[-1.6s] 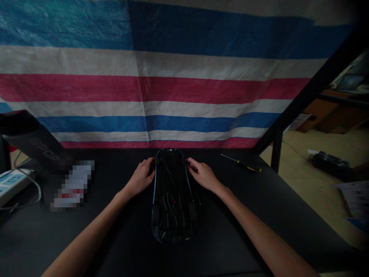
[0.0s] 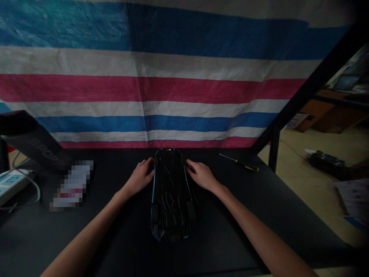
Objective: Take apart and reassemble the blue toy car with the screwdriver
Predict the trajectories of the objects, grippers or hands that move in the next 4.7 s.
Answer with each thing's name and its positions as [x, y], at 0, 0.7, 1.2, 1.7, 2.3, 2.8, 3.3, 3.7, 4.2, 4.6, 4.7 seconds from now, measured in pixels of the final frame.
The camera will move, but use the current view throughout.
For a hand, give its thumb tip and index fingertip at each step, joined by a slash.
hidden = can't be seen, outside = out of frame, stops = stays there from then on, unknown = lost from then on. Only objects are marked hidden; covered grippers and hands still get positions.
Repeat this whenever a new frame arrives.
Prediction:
black and red screwdriver: hidden hidden hidden hidden [191, 173] [194, 174] [207, 153] [203, 166] stops
left hand: [156, 169]/[157, 169] [156, 169]/[156, 169] [156, 169]/[156, 169] [156, 169]/[157, 167] [150, 162]/[153, 157] [163, 168]/[164, 154] [162, 168]/[166, 161] stops
right hand: [186, 169]/[185, 170] [186, 169]/[184, 170] [187, 168]/[185, 170] [187, 171]/[185, 169] [187, 177]/[187, 174] [189, 167]/[186, 166] [215, 155]/[216, 148] [201, 165]/[201, 158] [198, 165]/[197, 158] [193, 167]/[195, 158] [191, 167]/[195, 158]

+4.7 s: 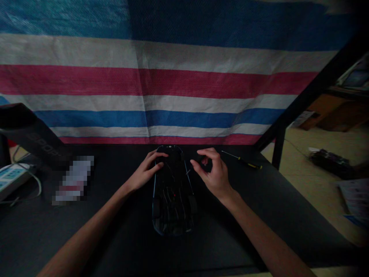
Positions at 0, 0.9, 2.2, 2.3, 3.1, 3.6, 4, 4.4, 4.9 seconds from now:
right hand: [192, 163]/[197, 154] [191, 162]/[190, 149] [196, 162]/[192, 147] [193, 164]/[190, 150] [196, 162]/[192, 155] [197, 161]/[192, 152] [197, 161]/[191, 154] [199, 160]/[191, 152] [199, 160]/[195, 155]

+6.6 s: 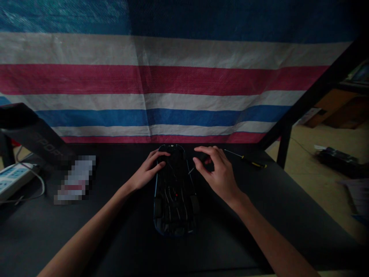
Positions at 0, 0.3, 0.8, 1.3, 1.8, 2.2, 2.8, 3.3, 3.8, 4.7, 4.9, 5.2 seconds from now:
right hand: [196, 160]/[193, 152] [199, 158]/[194, 151] [201, 160]/[193, 149] [200, 159]/[194, 154] [202, 158]/[196, 155] [203, 158]/[196, 157] [201, 160]/[195, 152] [202, 157]/[199, 160] [201, 160]/[195, 156] stops

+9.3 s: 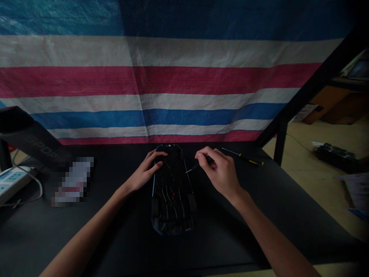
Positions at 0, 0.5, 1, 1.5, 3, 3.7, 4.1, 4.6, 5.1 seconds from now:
black and red screwdriver: [203, 162] [201, 161] [198, 158] [196, 158] [197, 159] [200, 157] [197, 172] [196, 174] [194, 173]
left hand: [162, 162]/[167, 156] [164, 163]/[168, 155] [185, 181]/[184, 171] [186, 182]/[184, 174] [186, 182]/[184, 174] [186, 183]/[187, 175] [185, 181]/[187, 175] [186, 178]/[186, 175] [186, 173]/[184, 175]
right hand: [199, 157]/[195, 159] [197, 157]/[194, 157] [193, 158]/[188, 158] [193, 159]/[187, 157] [194, 160]/[189, 155] [203, 160]/[201, 155] [193, 168]/[188, 164] stops

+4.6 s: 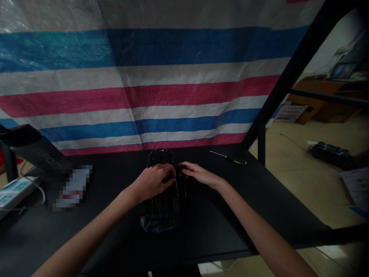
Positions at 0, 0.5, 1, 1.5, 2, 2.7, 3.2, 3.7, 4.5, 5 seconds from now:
black and red screwdriver: [184, 175] [184, 175] [185, 174] [194, 169] [198, 171] [199, 168] [154, 163] [147, 165] stops
left hand: [174, 179]/[174, 177] [174, 174]/[173, 177] [175, 174]/[175, 174] [188, 170]/[190, 171] [151, 165]/[149, 150] [149, 175]/[153, 156] stops
right hand: [180, 172]/[175, 169] [181, 171]/[176, 168] [183, 171]/[177, 167] [192, 161]/[188, 160] [192, 164]/[191, 165] [193, 162]/[194, 165] [149, 165]/[152, 165] [142, 168]/[145, 166] [143, 170]/[139, 169] [142, 167]/[142, 168]

